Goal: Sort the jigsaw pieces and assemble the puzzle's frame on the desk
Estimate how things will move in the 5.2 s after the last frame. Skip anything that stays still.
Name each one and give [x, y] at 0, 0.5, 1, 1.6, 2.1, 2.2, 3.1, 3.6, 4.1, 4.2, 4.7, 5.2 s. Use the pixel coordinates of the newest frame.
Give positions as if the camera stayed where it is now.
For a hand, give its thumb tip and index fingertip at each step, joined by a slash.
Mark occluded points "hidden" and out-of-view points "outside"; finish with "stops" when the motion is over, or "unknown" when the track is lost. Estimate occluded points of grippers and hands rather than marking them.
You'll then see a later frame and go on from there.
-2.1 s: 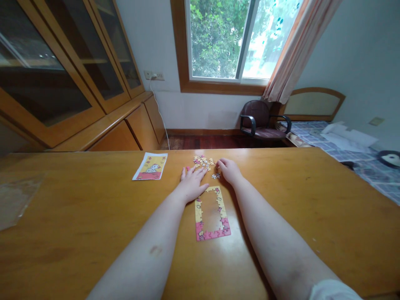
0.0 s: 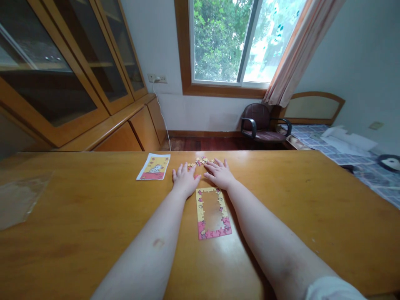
left hand: [199, 175]/[195, 165] [188, 170]/[184, 164] [188, 170]/[185, 165] [189, 170]/[183, 164] [190, 171]/[186, 164] [190, 171]/[186, 165] [191, 172]/[190, 165] [196, 174]/[198, 169] stops
right hand: [203, 174]/[204, 165] [205, 170]/[209, 160] [212, 160]/[210, 161] [212, 161]/[208, 164] [207, 164]/[205, 165] [209, 163]/[207, 169] [210, 162]/[210, 162] [207, 177]/[207, 175] [209, 178]/[207, 174] [208, 178]/[208, 174] [211, 169]/[214, 167] [218, 163]/[219, 161]

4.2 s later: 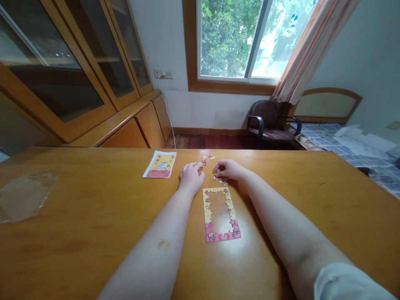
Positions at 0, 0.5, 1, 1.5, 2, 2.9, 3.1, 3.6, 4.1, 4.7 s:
left hand: [201, 172]/[203, 167] [201, 172]/[202, 168] [201, 172]/[202, 168] [201, 172]/[202, 168] [201, 172]/[202, 168] [199, 172]/[195, 165] [200, 172]/[196, 165] [197, 171]/[198, 167] [194, 171]/[196, 170] [192, 170]/[193, 168]
right hand: [216, 177]/[215, 173] [219, 168]/[221, 166] [225, 162]/[226, 160] [225, 163]/[223, 163] [229, 163]/[229, 162] [211, 168]/[211, 160] [211, 167]/[210, 161] [206, 172]/[203, 165] [208, 169]/[206, 160] [204, 173]/[204, 168]

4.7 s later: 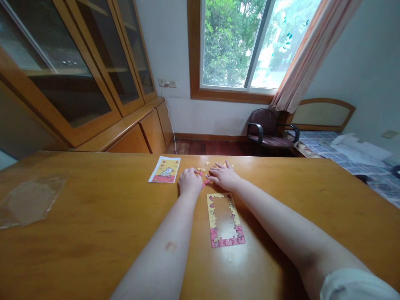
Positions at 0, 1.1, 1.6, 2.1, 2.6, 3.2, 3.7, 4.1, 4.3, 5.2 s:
left hand: [196, 176]/[197, 174] [197, 175]/[195, 171] [197, 175]/[196, 171] [198, 176]/[196, 171] [197, 176]/[196, 171] [198, 175]/[196, 171] [198, 175]/[197, 172] [199, 175]/[197, 172] [199, 175]/[197, 172] [211, 179]/[210, 170]
right hand: [208, 178]/[207, 174] [208, 174]/[203, 168] [226, 162]/[219, 164] [219, 169]/[217, 161] [229, 159]/[225, 160] [234, 176]/[232, 177] [224, 168]/[226, 157] [221, 171]/[217, 164] [221, 171]/[216, 165] [221, 188]/[215, 185]

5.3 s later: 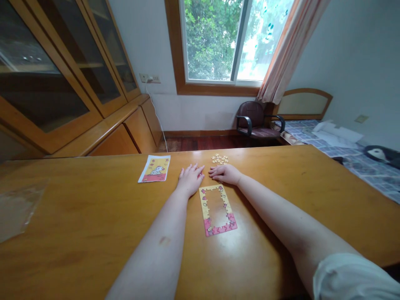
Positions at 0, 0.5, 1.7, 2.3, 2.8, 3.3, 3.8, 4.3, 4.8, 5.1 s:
bunch of white patterned jigsaw pieces: [221, 178] [229, 177] [243, 176] stops
left hand: [204, 175]/[204, 167] [206, 176]/[208, 169] [198, 178]/[203, 168] [207, 176]/[207, 171] [207, 175]/[207, 170] [205, 173]/[204, 169] [202, 172]/[202, 169] [200, 172]/[200, 169] [211, 172]/[212, 171] [214, 174]/[212, 176]
right hand: [213, 179]/[209, 177] [225, 182]/[219, 178] [216, 175]/[213, 175] [218, 174]/[215, 172] [214, 176]/[212, 169] [213, 177]/[211, 169] [222, 172]/[217, 171] [221, 175]/[221, 175] [216, 172]/[215, 169] [214, 174]/[212, 171]

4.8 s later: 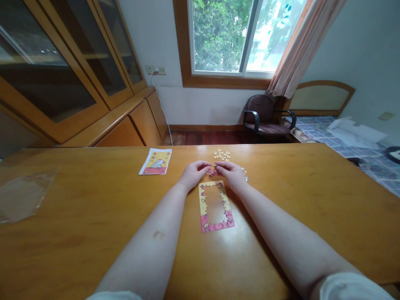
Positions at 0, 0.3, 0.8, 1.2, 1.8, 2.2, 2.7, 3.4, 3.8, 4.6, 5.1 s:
yellow and pink puzzle frame: [216, 206] [216, 206] [216, 206] [216, 206] [216, 206] [215, 205] [215, 196] [212, 189] stops
pink jigsaw piece: [212, 167] [212, 169] [211, 170] [212, 173] [218, 187] [217, 194] [216, 178] [214, 171] [212, 174] [206, 193] [207, 194]
left hand: [211, 168]/[212, 167] [213, 170]/[212, 172] [211, 169]/[210, 172] [201, 165]/[201, 166] [199, 194]/[199, 186] [209, 227]/[206, 187] [212, 217]/[206, 181] [207, 206]/[203, 174] [207, 206]/[204, 176] [200, 183]/[202, 183] [200, 182]/[202, 183]
right hand: [216, 168]/[215, 165] [213, 170]/[212, 167] [213, 173]/[212, 170] [214, 174]/[213, 171] [219, 194]/[218, 189] [219, 198]/[219, 194] [216, 182]/[218, 178] [215, 174]/[216, 171] [211, 177]/[212, 173] [210, 195]/[208, 193] [212, 197]/[209, 195]

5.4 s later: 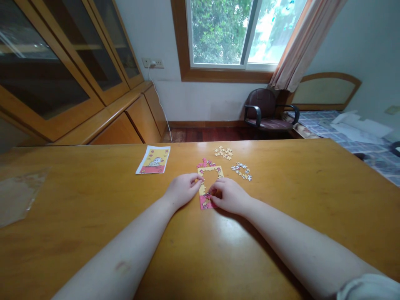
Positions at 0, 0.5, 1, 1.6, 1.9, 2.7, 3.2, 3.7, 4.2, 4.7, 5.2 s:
left hand: [201, 181]/[203, 182] [201, 182]/[203, 182] [200, 182]/[203, 182] [201, 182]/[203, 183] [201, 183]/[203, 183] [202, 190]/[201, 188] [201, 193]/[196, 195] [201, 193]/[195, 195] [204, 189]/[204, 172] [208, 199]/[207, 174] [206, 194]/[205, 172]
right hand: [213, 197]/[210, 196] [212, 198]/[209, 196] [213, 198]/[210, 196] [212, 199]/[208, 200] [212, 198]/[208, 200] [211, 198]/[209, 199] [211, 199]/[208, 200] [212, 198]/[209, 200] [216, 181]/[215, 168] [214, 184]/[215, 168] [219, 175]/[218, 166]

